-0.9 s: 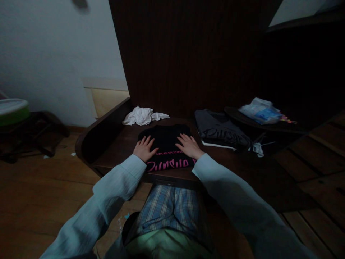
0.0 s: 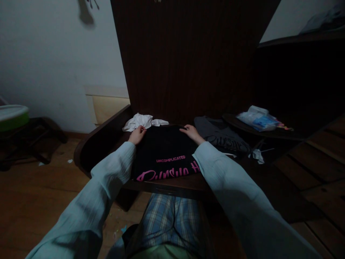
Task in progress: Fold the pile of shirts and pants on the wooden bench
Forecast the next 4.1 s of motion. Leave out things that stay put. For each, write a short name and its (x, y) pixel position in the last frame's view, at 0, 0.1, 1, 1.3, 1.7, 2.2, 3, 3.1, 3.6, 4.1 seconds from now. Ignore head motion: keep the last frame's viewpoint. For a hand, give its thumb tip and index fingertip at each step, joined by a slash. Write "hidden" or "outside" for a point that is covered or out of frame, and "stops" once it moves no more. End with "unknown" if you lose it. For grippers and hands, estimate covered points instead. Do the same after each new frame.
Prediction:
black T-shirt with pink lettering: (167, 153) (166, 154) (168, 162) (167, 166) (170, 166) (215, 114) (219, 131) (218, 130) (221, 128) (225, 129)
left hand: (146, 131)/(146, 131) (147, 135)/(145, 132) (144, 163)/(134, 150) (144, 170)/(136, 157) (150, 173)/(144, 156) (187, 118)/(185, 105) (212, 139)/(204, 128) (211, 139)/(202, 128) (210, 133)/(205, 127) (165, 131)/(163, 121)
right hand: (180, 131)/(181, 131) (181, 131)/(183, 129) (190, 159)/(196, 150) (188, 160)/(195, 150) (189, 162)/(187, 148) (239, 110)/(238, 99) (235, 135)/(230, 134) (235, 134)/(229, 132) (240, 125)/(236, 117) (204, 139)/(200, 133)

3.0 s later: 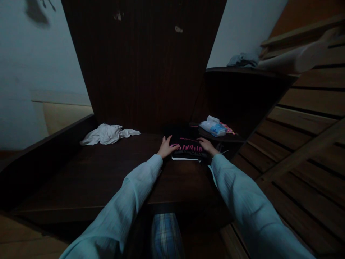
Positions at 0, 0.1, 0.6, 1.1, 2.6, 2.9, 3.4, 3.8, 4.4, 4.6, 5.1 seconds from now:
white T-shirt: (106, 134) (106, 134) (106, 134) (106, 134) (129, 159) (132, 162) (124, 159) (126, 161) (128, 163) (128, 172) (136, 156)
left hand: (179, 147)/(172, 136) (179, 147)/(171, 137) (178, 142)/(174, 135) (135, 143)/(132, 132) (117, 147)/(124, 148) (118, 157)/(118, 150) (122, 185)/(123, 175) (114, 171)/(109, 171) (109, 164)/(108, 168) (117, 181)/(113, 172) (94, 161)/(100, 153)
right hand: (200, 141)/(196, 140) (199, 141)/(195, 139) (201, 132)/(198, 126) (172, 148)/(168, 142) (166, 149)/(168, 149) (166, 149)/(169, 144) (149, 170)/(148, 172) (166, 156)/(166, 160) (160, 156)/(157, 160) (154, 169)/(153, 170) (168, 159)/(166, 156)

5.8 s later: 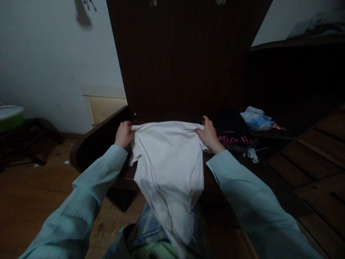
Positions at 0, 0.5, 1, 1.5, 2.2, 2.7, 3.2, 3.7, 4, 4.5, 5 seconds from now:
white T-shirt: (169, 165) (168, 169) (163, 170) (167, 169) (161, 171) (163, 175) stops
left hand: (137, 135)/(135, 128) (152, 163)/(153, 155) (120, 154)/(124, 153) (145, 162)/(145, 154) (129, 168)/(128, 158) (149, 162)/(148, 152) (150, 151)/(150, 145) (144, 141)/(140, 142) (143, 140)/(141, 139) (159, 146)/(158, 140) (138, 146)/(134, 142)
right hand: (194, 133)/(198, 122) (178, 161)/(177, 152) (177, 164)/(178, 152) (175, 144)/(177, 138) (201, 173)/(198, 161) (188, 154)/(188, 151) (163, 152)/(163, 142) (175, 144)/(178, 141) (170, 144)/(170, 138) (170, 145)/(171, 140) unknown

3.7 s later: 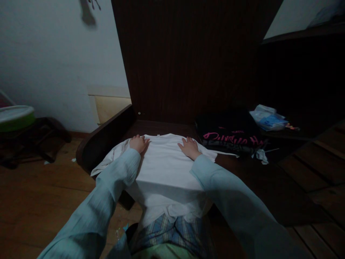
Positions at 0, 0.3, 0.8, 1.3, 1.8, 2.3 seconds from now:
left hand: (149, 139)/(144, 140) (147, 138)/(145, 137) (164, 144)/(162, 139) (142, 144)/(139, 140) (137, 139)/(134, 140) (131, 139)/(128, 138)
right hand: (180, 143)/(183, 140) (175, 142)/(174, 137) (175, 144)/(176, 139) unknown

